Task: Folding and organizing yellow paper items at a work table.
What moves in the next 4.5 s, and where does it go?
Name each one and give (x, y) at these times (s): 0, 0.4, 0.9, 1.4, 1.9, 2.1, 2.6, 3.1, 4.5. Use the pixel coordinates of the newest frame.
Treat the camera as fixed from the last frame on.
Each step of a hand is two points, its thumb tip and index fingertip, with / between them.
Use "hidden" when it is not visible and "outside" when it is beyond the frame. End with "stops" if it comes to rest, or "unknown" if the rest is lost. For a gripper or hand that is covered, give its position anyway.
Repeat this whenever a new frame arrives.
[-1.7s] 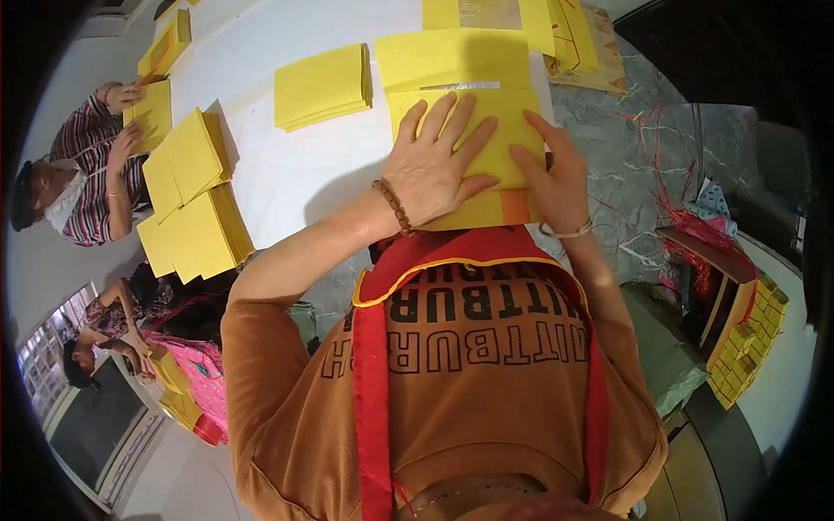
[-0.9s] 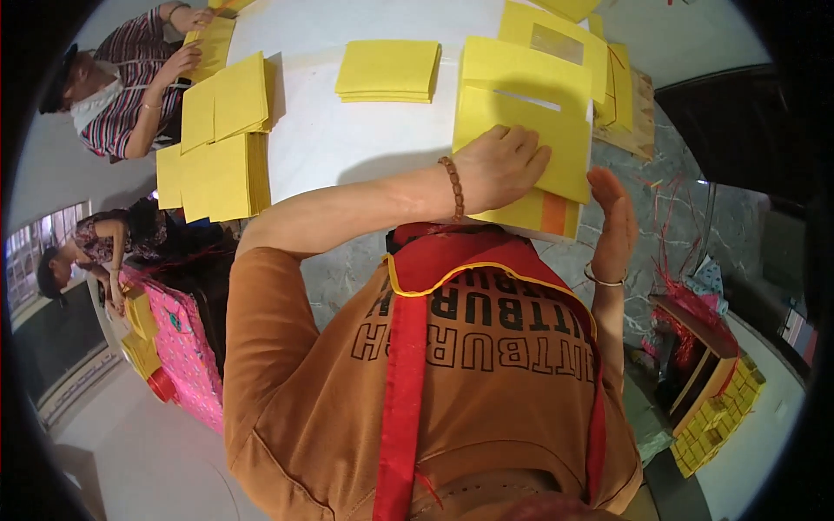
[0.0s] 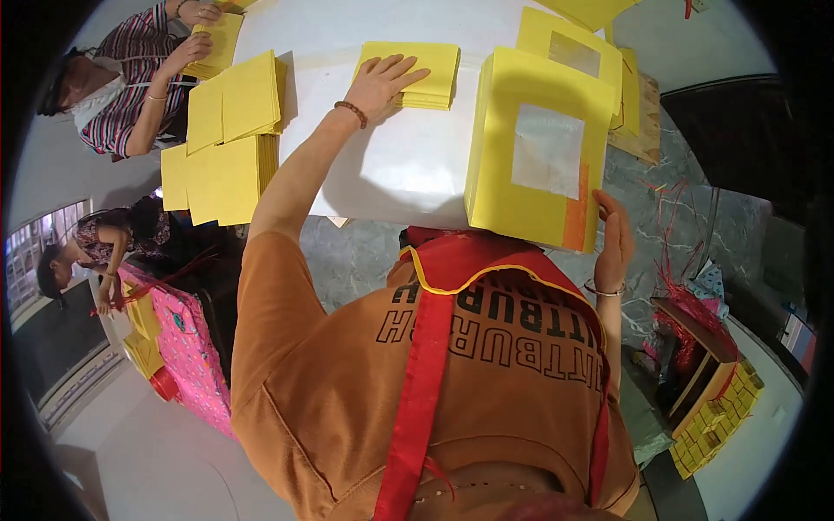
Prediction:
left hand: (401, 96)/(423, 71) (416, 101)/(426, 77) (421, 89)/(423, 67) (523, 229)/(542, 202) (530, 223)/(548, 212) (523, 229)/(542, 212) (528, 195)/(521, 192) (532, 191)/(524, 192) (494, 176)/(524, 143)
right hand: (612, 213)/(600, 194) (603, 214)/(598, 195) (579, 211)/(577, 193) (580, 207)/(576, 191) (610, 202)/(577, 189) (619, 199)/(581, 183) (619, 197)/(582, 182) (616, 193)/(581, 181) (576, 196)/(589, 162)

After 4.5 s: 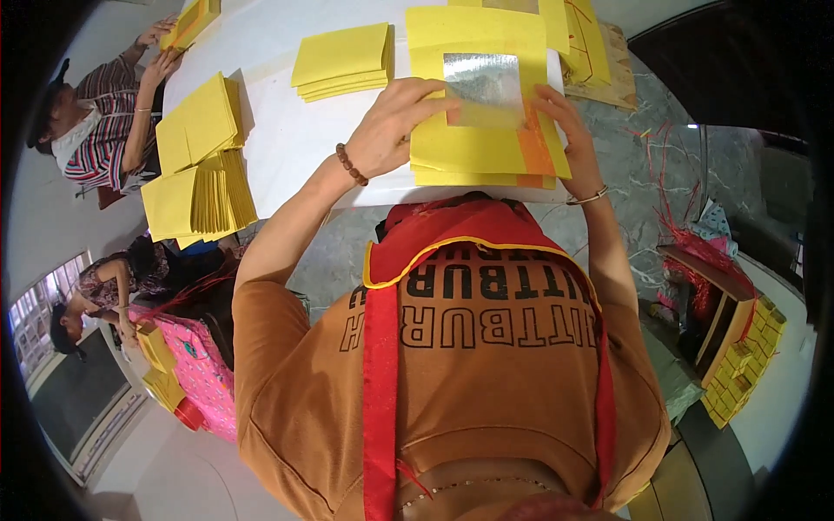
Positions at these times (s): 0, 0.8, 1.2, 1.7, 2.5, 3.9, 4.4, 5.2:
yellow paper bundle with silver foil: (482, 91) (480, 142) (488, 113) (480, 105) (482, 115) (487, 149) stops
left hand: (437, 134)/(457, 93) (440, 177)/(456, 158) (444, 132)/(446, 126) (440, 108)/(439, 90) (416, 83)/(424, 91) (432, 166)/(435, 169) (418, 162)/(423, 159) (404, 153)/(437, 151)
right hand: (532, 137)/(536, 99) (529, 184)/(520, 164) (527, 152)/(520, 127) (526, 135)/(526, 108) (529, 163)/(542, 127) (533, 168)/(558, 128) (532, 169)/(550, 134) (534, 169)/(549, 134)

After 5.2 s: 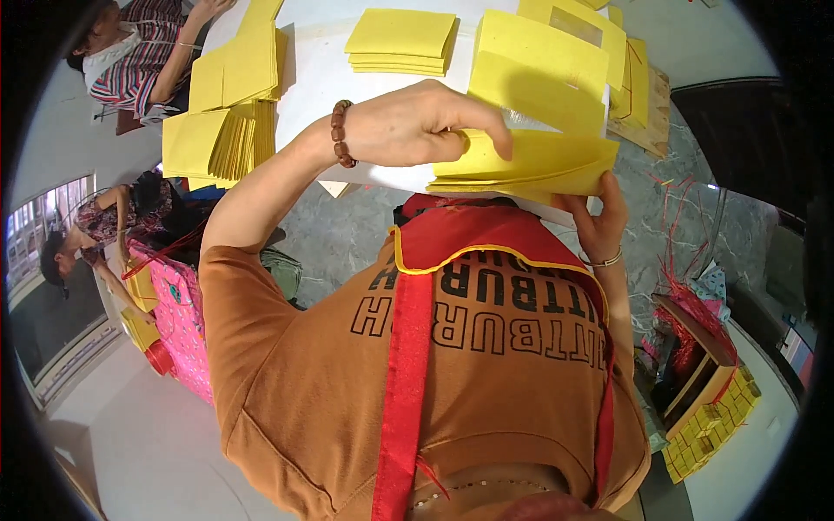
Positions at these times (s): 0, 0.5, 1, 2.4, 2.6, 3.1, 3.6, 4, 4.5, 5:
left hand: (456, 145)/(487, 152) (444, 141)/(464, 141) (437, 133)/(465, 140) (491, 181)/(493, 177) (469, 176)/(487, 169) (478, 143)/(488, 124) (468, 123)/(476, 110) (456, 120)/(480, 101) (435, 149)/(459, 159) (437, 161)/(494, 117)

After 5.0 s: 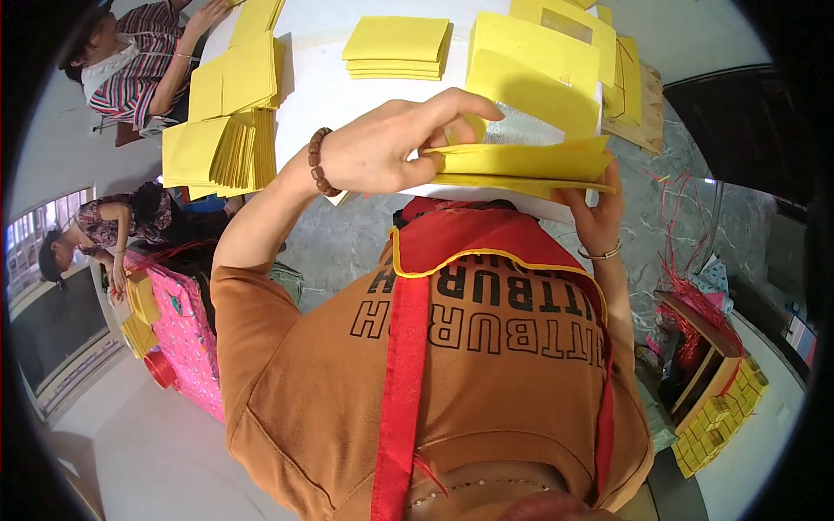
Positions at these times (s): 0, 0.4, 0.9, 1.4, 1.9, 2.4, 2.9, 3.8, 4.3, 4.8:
yellow paper bundle with silver foil: (520, 164) (525, 160) (534, 165) (424, 84) (298, 148) (326, 78) (362, 90) (376, 107) (383, 120) (374, 126)
left hand: (437, 158)/(491, 113) (447, 147)/(487, 94) (476, 189)/(497, 153) (343, 104)/(354, 93) (281, 92)/(257, 42) (286, 93)/(289, 67) (330, 116)/(320, 111) (326, 118)/(332, 100) (338, 117)/(345, 105) (351, 161)/(354, 127)
right hand: (561, 187)/(589, 147) (565, 181)/(601, 140) (562, 175)/(578, 142) (478, 109)/(499, 73) (329, 161)/(339, 150) (391, 94)/(419, 61) (390, 124)/(398, 101) (413, 125)/(417, 118) (405, 168)/(404, 164) (402, 179)/(401, 175)

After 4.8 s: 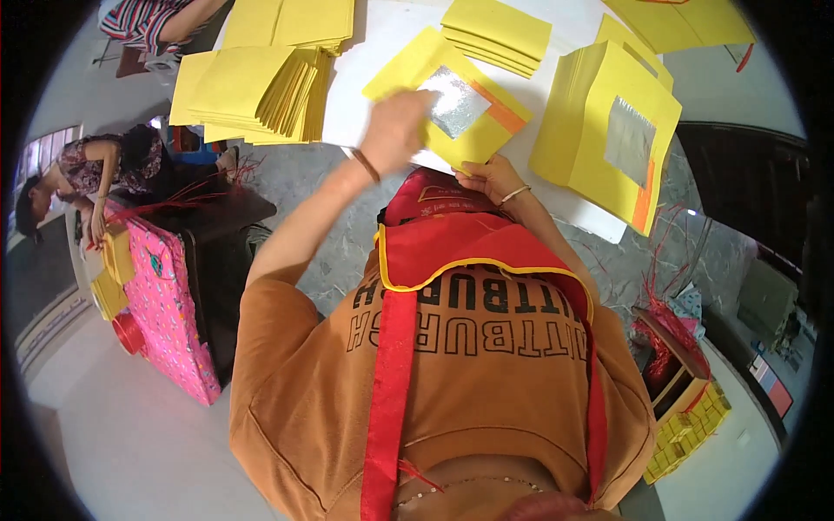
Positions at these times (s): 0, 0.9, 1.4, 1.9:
yellow paper bundle with silver foil: (450, 102) (442, 134) (440, 115) (443, 108)
left hand: (421, 131)/(436, 97) (407, 173)/(429, 165) (409, 129)/(411, 125) (410, 110)/(401, 112)
right hand: (463, 163)/(458, 158) (477, 168)/(479, 143) (468, 152)/(470, 136) (466, 125)/(480, 97)

